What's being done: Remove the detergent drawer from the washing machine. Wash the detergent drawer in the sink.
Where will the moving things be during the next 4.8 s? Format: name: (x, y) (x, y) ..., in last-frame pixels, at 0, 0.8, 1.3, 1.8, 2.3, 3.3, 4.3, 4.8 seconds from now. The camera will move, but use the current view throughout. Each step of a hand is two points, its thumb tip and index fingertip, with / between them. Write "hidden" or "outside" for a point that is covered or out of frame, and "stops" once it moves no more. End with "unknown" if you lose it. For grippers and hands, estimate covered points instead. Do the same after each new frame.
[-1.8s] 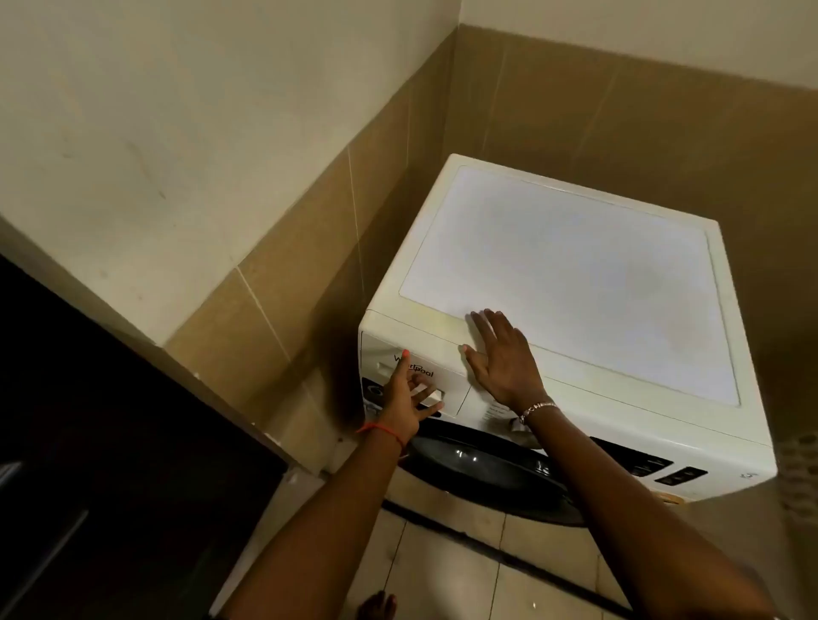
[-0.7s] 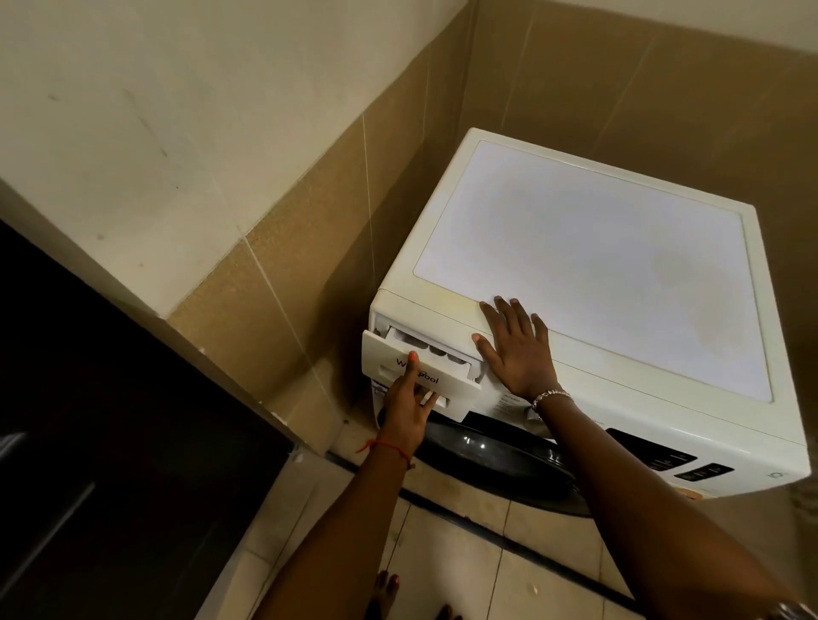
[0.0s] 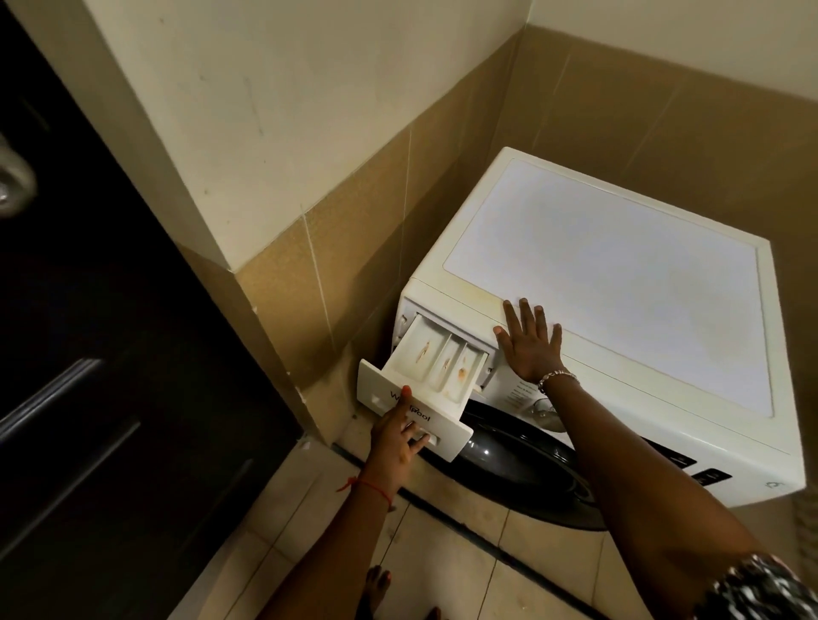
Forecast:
white plastic detergent drawer: (428, 377) (427, 381) (423, 379) (424, 379) (424, 380) (411, 407) (521, 470) outside
left hand: (407, 394)/(410, 401) (403, 400)/(399, 409) (416, 399)/(404, 399) (416, 400)/(403, 401) (417, 401)/(405, 402) (381, 452)/(376, 440) (447, 472)/(452, 445) outside
right hand: (499, 330)/(508, 302) (501, 344)/(510, 312) (464, 368)/(473, 330) (459, 372)/(471, 345) (460, 375)/(475, 349) (449, 392)/(475, 363) (652, 485)/(645, 467) outside

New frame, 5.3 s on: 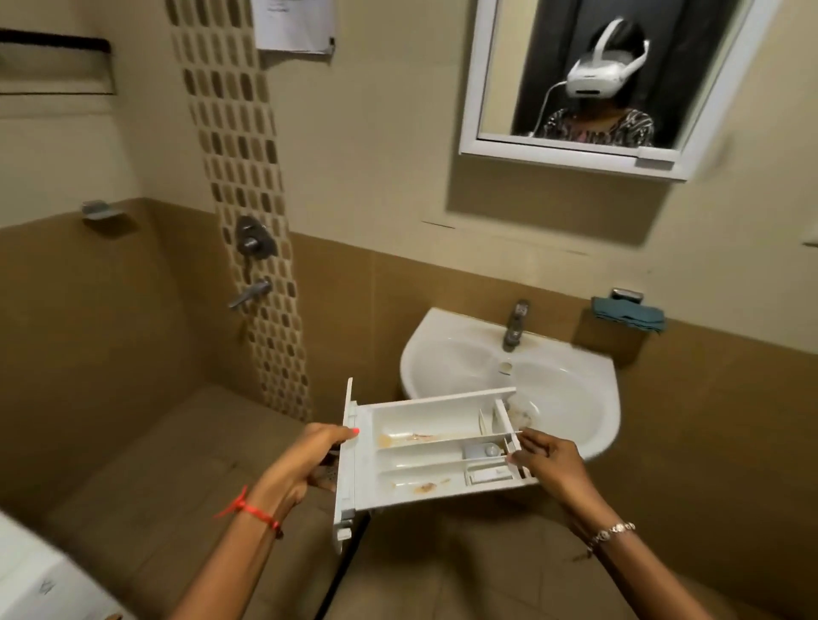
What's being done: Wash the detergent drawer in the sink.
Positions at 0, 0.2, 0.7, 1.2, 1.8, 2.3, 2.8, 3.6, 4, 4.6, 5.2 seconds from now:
white plastic detergent drawer: (432, 450) (472, 415) (505, 368) (504, 372) (507, 377) (509, 381) stops
left hand: (356, 433)/(363, 442) (410, 383)/(415, 398) (462, 334)/(465, 341) (473, 340)/(474, 347) (480, 345)/(478, 351) (483, 349)/(474, 353) (481, 346)/(474, 347) (481, 349)/(474, 349) (481, 345)/(476, 346) (480, 347)/(473, 346) (478, 354)/(471, 347)
right hand: (508, 462)/(515, 431) (544, 434)/(551, 410) (558, 396)/(573, 386) (549, 402)/(555, 401) (546, 406)/(543, 397) (536, 346)/(542, 349) (505, 306)/(522, 304) (520, 308)/(521, 299) (515, 344)/(510, 339) (506, 357)/(500, 358) (485, 373)/(484, 380)

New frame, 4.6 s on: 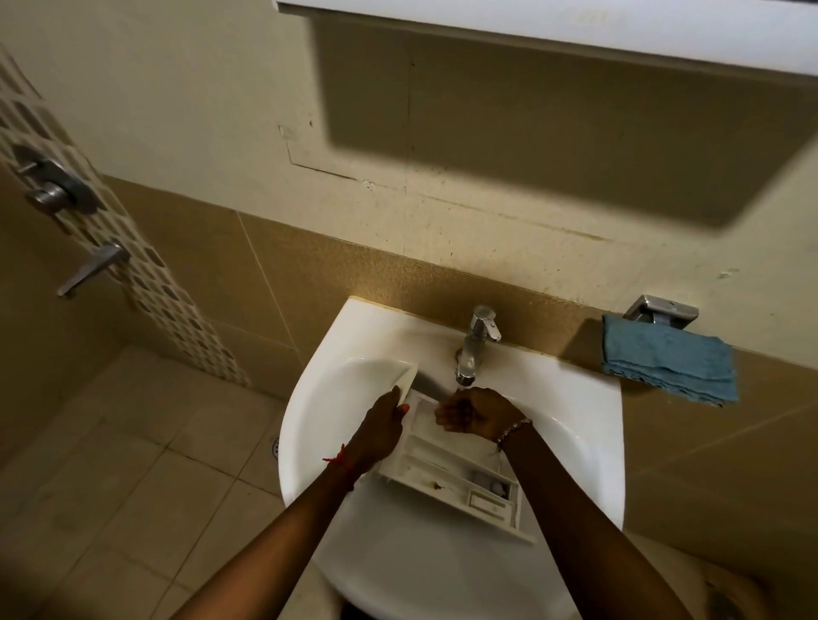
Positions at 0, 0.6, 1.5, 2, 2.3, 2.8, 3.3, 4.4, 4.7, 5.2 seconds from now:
right hand: (453, 399)/(441, 408) (418, 429)/(419, 432) (455, 447)/(464, 438) (454, 382)/(451, 377) (424, 412)/(417, 430) (464, 390)/(454, 397) (424, 420)/(418, 436) (464, 408)/(452, 423) (451, 385)/(450, 383) (441, 462)/(445, 476)

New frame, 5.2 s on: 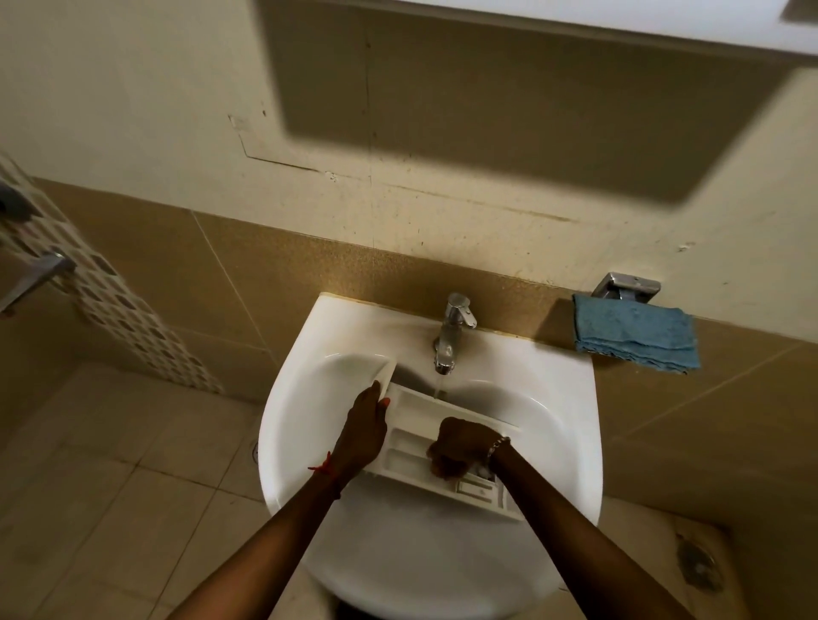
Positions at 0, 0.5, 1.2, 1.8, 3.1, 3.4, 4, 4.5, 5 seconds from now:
right hand: (426, 452)/(431, 466) (428, 382)/(424, 383) (419, 485)/(418, 482) (455, 489)/(446, 486) (436, 369)/(424, 369) (443, 383)/(428, 389) (447, 385)/(449, 384) (477, 399)/(480, 403) (512, 435)/(513, 424)

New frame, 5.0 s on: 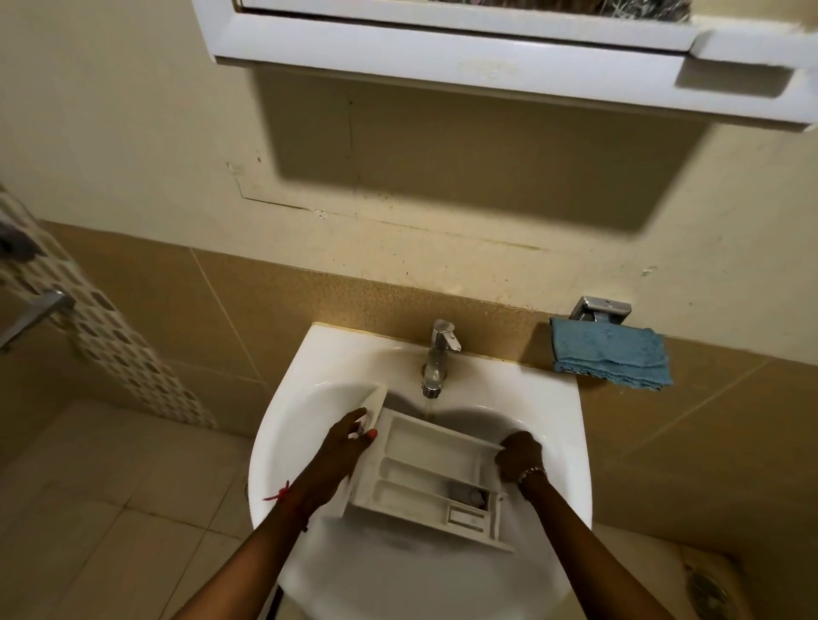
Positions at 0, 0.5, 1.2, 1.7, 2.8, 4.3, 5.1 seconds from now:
white plastic detergent drawer: (423, 472) (432, 453) (416, 461) (413, 462) (414, 461) (411, 457) (426, 460)
left hand: (373, 428)/(368, 407) (352, 481)/(362, 420) (357, 418)/(364, 420) (355, 418)/(364, 419) (354, 419)/(363, 420) (355, 417)/(361, 425) (358, 415)/(353, 381)
right hand: (501, 459)/(503, 448) (512, 468)/(511, 448) (451, 400)/(437, 399) (437, 409)/(435, 399) (442, 408)/(428, 401) (442, 398)/(425, 395) (445, 401)/(428, 419)

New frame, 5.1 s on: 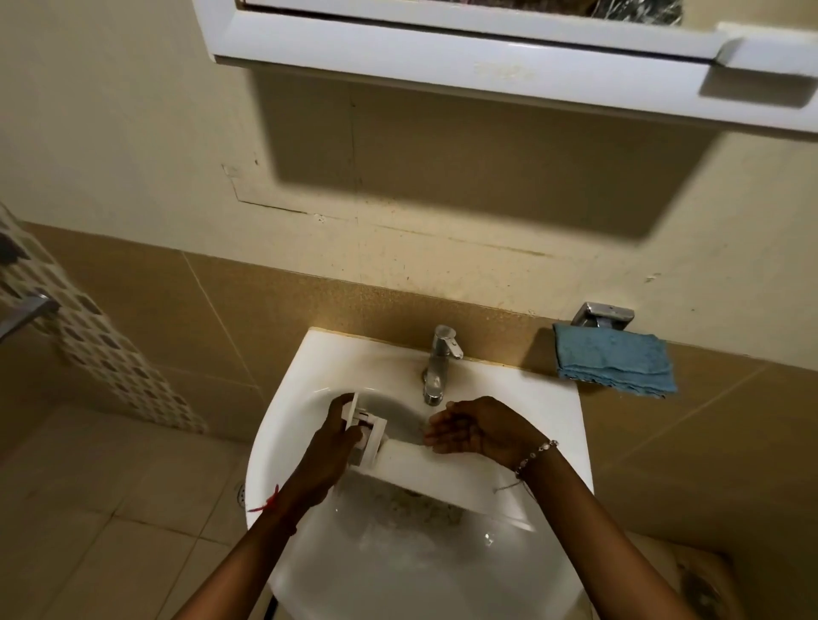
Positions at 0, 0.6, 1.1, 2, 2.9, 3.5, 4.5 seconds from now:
white plastic detergent drawer: (428, 470) (418, 497) (424, 508) stops
left hand: (359, 425)/(353, 389) (353, 499)/(346, 456) (352, 484)/(337, 468) (351, 459)/(351, 438) (349, 454)/(354, 441) (343, 454)/(361, 444) (341, 454)/(358, 445)
right hand: (447, 410)/(431, 428) (431, 408)/(421, 402) (431, 461)/(426, 489) (438, 447)/(432, 470) (454, 431)/(451, 453) (382, 425)/(371, 432) (377, 446)/(370, 457)

